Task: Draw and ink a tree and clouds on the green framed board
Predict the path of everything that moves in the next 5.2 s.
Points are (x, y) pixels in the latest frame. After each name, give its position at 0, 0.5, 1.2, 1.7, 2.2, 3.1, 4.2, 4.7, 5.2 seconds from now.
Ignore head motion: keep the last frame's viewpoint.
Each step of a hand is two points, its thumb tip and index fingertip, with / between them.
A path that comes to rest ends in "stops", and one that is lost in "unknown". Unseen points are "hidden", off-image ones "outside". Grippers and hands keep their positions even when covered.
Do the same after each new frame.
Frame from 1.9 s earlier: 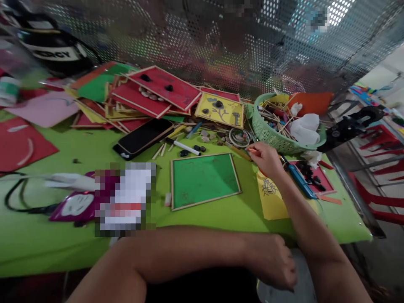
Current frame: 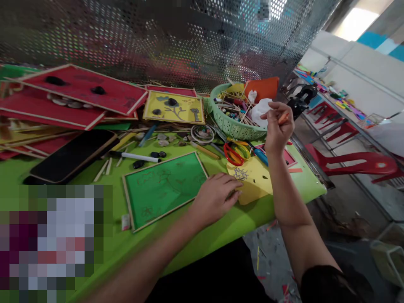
orange marker: (282, 119) (255, 128) (229, 141) (215, 153) (157, 155) (134, 201) (152, 148) (192, 152) (184, 149)
translucent marker cap: (126, 222) (126, 222) (126, 222) (126, 222) (126, 222) (126, 222) (150, 154) (178, 156) (168, 152)
right hand: (271, 112)/(269, 97) (247, 123)/(245, 118) (226, 138)/(220, 134) (215, 152)/(209, 152) (162, 158)/(156, 157) (139, 198)/(129, 206) (152, 159)/(161, 156) (182, 161)/(192, 157) (191, 152)/(195, 152)

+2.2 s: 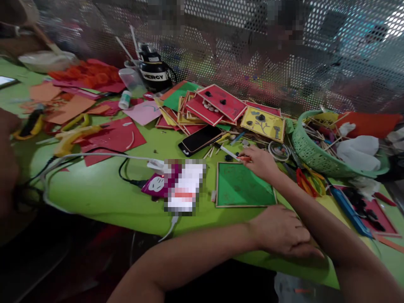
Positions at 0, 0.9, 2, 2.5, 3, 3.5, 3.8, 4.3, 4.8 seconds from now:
orange marker: (245, 158) (228, 187) (267, 158) (289, 171) (282, 165) (283, 168) (285, 171) (285, 160) (245, 144)
translucent marker cap: (213, 195) (213, 195) (254, 158) (269, 168) (266, 162) (269, 163) (271, 166) (268, 156) (260, 155)
left hand: (325, 262)/(296, 241) (326, 281)/(303, 264) (314, 221)/(298, 221) (273, 172)/(276, 169) (264, 160)/(262, 157) (269, 163)/(266, 160) (271, 165)/(268, 162) (271, 166)/(264, 151) (297, 202)/(296, 200)
right hand: (244, 161)/(239, 158) (228, 185)/(220, 188) (253, 163)/(256, 162) (270, 173)/(275, 172) (278, 168)/(279, 168) (278, 171)/(275, 166) (279, 171)/(278, 171) (277, 165)/(275, 162) (247, 143)/(244, 142)

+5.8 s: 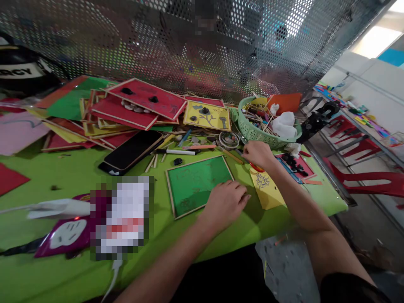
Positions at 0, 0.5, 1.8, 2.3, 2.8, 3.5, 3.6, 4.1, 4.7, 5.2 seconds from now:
grey ink pen: hidden (244, 152) (241, 152) (242, 161) (243, 176) stops
left hand: (247, 196)/(244, 198) (240, 185)/(240, 186) (239, 186)/(238, 188) (241, 217)/(239, 193) (228, 225)/(227, 203) (223, 221)/(226, 203) stops
right hand: (244, 154)/(245, 155) (247, 158)/(249, 158) (245, 160)/(243, 157) (237, 167)/(236, 155) (243, 176)/(242, 175) stops

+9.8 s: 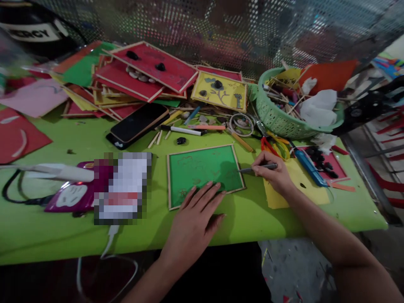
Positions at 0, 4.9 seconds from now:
grey ink pen: (259, 167) (224, 169)
left hand: (219, 212)/(226, 194) (229, 187)/(220, 180)

